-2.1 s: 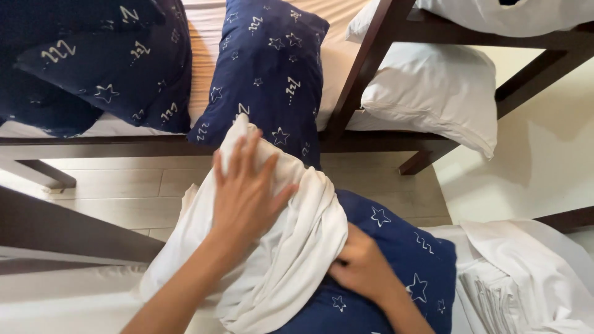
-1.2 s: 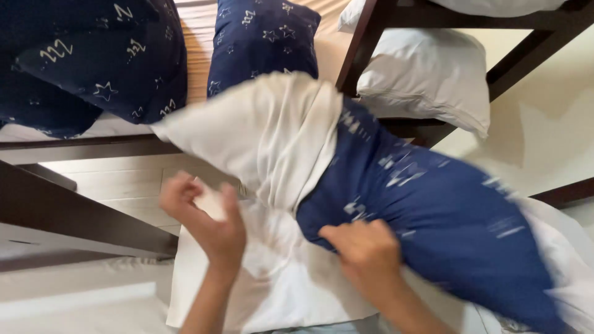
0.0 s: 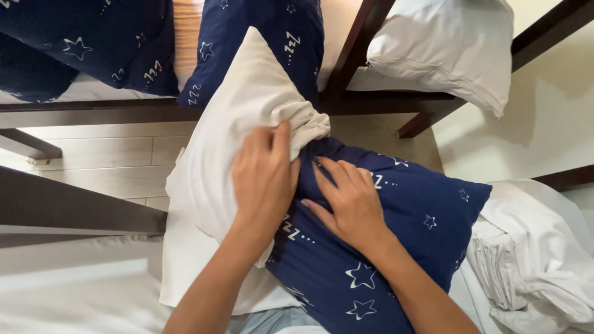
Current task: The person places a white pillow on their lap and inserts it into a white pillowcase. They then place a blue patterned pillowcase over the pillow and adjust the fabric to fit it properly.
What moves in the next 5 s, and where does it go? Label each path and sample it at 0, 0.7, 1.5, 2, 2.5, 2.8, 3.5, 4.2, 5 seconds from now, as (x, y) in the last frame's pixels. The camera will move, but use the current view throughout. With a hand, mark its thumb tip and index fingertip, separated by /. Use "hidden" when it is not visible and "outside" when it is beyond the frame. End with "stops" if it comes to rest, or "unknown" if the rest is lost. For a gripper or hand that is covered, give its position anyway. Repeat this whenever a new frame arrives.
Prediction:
navy star-patterned pillow: (381, 232) (359, 236) (334, 213) (338, 211) (333, 175) (333, 168) (324, 190) (311, 196) (391, 177)
white pillowcase: (241, 135) (274, 154) (274, 107) (274, 101) (249, 76) (246, 72) (275, 70) (238, 71) (243, 23)
left hand: (300, 167)/(283, 125) (287, 268)/(279, 248) (261, 177)/(247, 164) (261, 164)/(243, 148) (229, 139)/(224, 126) (230, 136)/(227, 123) (261, 163)/(261, 133) (245, 151)/(237, 135) (258, 145)/(262, 132)
right hand: (309, 201)/(317, 165) (339, 172)/(348, 144) (329, 142)/(347, 110) (334, 129)/(341, 102) (262, 145)/(264, 124) (253, 154)/(255, 121) (330, 127)/(339, 113) (285, 145)/(287, 134) (284, 174)/(276, 124)

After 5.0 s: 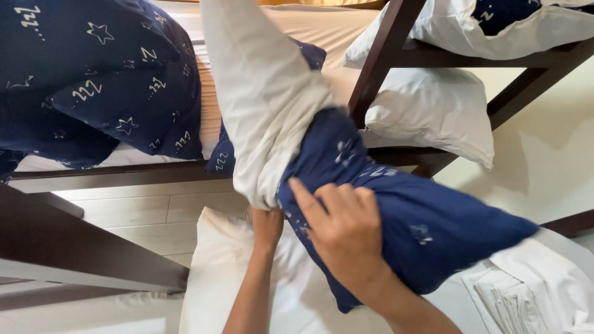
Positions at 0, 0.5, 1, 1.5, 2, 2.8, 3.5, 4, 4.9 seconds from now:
navy star-patterned pillow: (399, 218) (365, 201) (330, 206) (319, 224) (326, 240) (326, 244) (335, 251) (329, 252) (322, 303)
white pillowcase: (265, 97) (270, 91) (263, 123) (253, 127) (250, 136) (223, 178) (238, 172) (234, 171) (256, 189)
left hand: (277, 195)/(280, 183) (268, 196)/(266, 183) (259, 198)/(246, 175) (248, 209)/(243, 183) (249, 198)/(241, 177) (281, 223)/(287, 211) (275, 251)/(281, 230) (291, 246)/(269, 237) (269, 289)/(277, 266)
right hand: (309, 217)/(303, 177) (280, 244)/(264, 221) (311, 291)/(302, 246) (336, 214)/(327, 188) (271, 241)/(268, 218) (266, 202)/(267, 183) (267, 230)/(270, 208) (340, 185)/(347, 167) (325, 253)/(327, 241)

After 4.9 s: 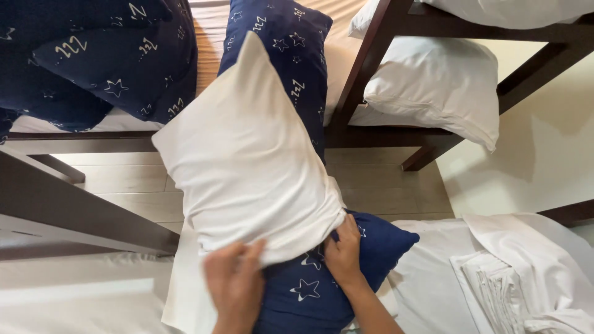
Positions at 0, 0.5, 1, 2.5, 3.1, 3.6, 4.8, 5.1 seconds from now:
navy star-patterned pillow: (311, 278) (301, 260) (301, 248) (311, 253) (312, 218) (310, 176) (275, 220) (272, 223)
white pillowcase: (251, 162) (280, 118) (261, 132) (268, 148) (250, 124) (246, 91) (227, 108) (225, 111)
left hand: (258, 262)/(267, 239) (237, 215)/(220, 198) (230, 210)/(228, 187) (251, 244)/(249, 241) (264, 246)/(240, 227) (271, 226)/(265, 209) (223, 184)/(204, 161) (209, 166)/(210, 136)
right hand: (318, 231)/(322, 219) (380, 188)/(389, 179) (278, 248)/(284, 215) (321, 234)/(319, 217) (361, 208)/(367, 195) (276, 240)/(267, 236) (309, 190)/(317, 174) (287, 206)/(295, 186)

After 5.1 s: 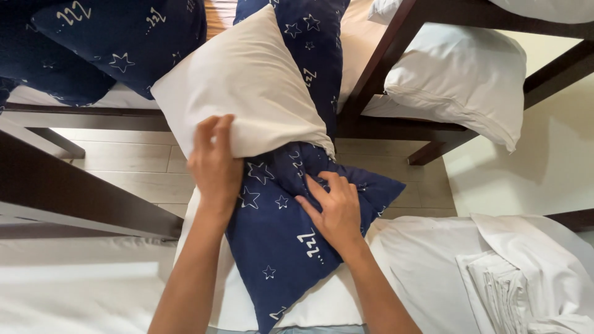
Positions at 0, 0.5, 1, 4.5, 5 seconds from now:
navy star-patterned pillow: (283, 213) (295, 216) (287, 228) (294, 198) (293, 206)
white pillowcase: (241, 93) (248, 112) (281, 93) (302, 133) (309, 127)
left hand: (220, 150)/(225, 119) (232, 206)/(214, 188) (225, 171)/(208, 156) unknown
right hand: (299, 197)/(308, 176) (327, 189)/(344, 159) (351, 191)/(351, 177) (329, 153)/(335, 138) (334, 158)/(337, 142)

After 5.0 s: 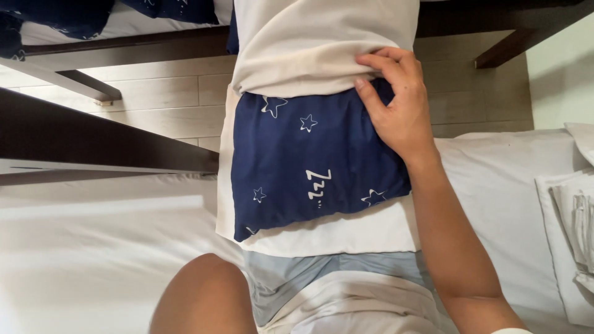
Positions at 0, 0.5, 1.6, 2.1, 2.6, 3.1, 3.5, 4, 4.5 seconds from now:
navy star-patterned pillow: (306, 148) (304, 145) (314, 170) (316, 211) (312, 210) (316, 202) (334, 182) (333, 195) (333, 210)
white pillowcase: (320, 42) (315, 55) (305, 8) (317, 59) (308, 59) (319, 40) (304, 45) (304, 46) (303, 62)
right hand: (355, 83)/(360, 59) (375, 82)/(378, 62) (398, 123)/(396, 113) (400, 167)/(410, 171) (401, 183)/(410, 177) (316, 175)/(327, 145) (315, 150)/(325, 121) (412, 169)/(411, 159) (366, 186)/(361, 152)

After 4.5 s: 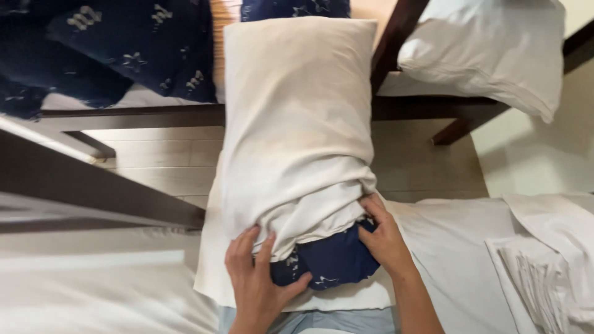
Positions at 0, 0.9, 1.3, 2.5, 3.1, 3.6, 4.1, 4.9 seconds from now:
navy star-patterned pillow: (325, 255) (314, 175) (303, 180) (306, 221) (289, 225) (302, 241) (307, 238) (305, 247)
white pillowcase: (297, 130) (224, 91) (213, 87) (243, 100) (236, 91) (255, 122) (241, 128) (308, 124)
left hand: (302, 269)/(265, 234) (250, 228)/(230, 208) (273, 212)/(251, 191) (288, 165)/(283, 158) (309, 133)/(309, 121) (220, 237)/(217, 209) (229, 231)/(219, 203) (232, 225)/(234, 211)
right hand: (354, 232)/(348, 203) (275, 234)/(268, 224) (330, 162)/(337, 142) (335, 238)/(339, 220) (334, 234)/(330, 207) (370, 217)/(367, 201) (344, 185)/(350, 189) (378, 220)/(381, 204)

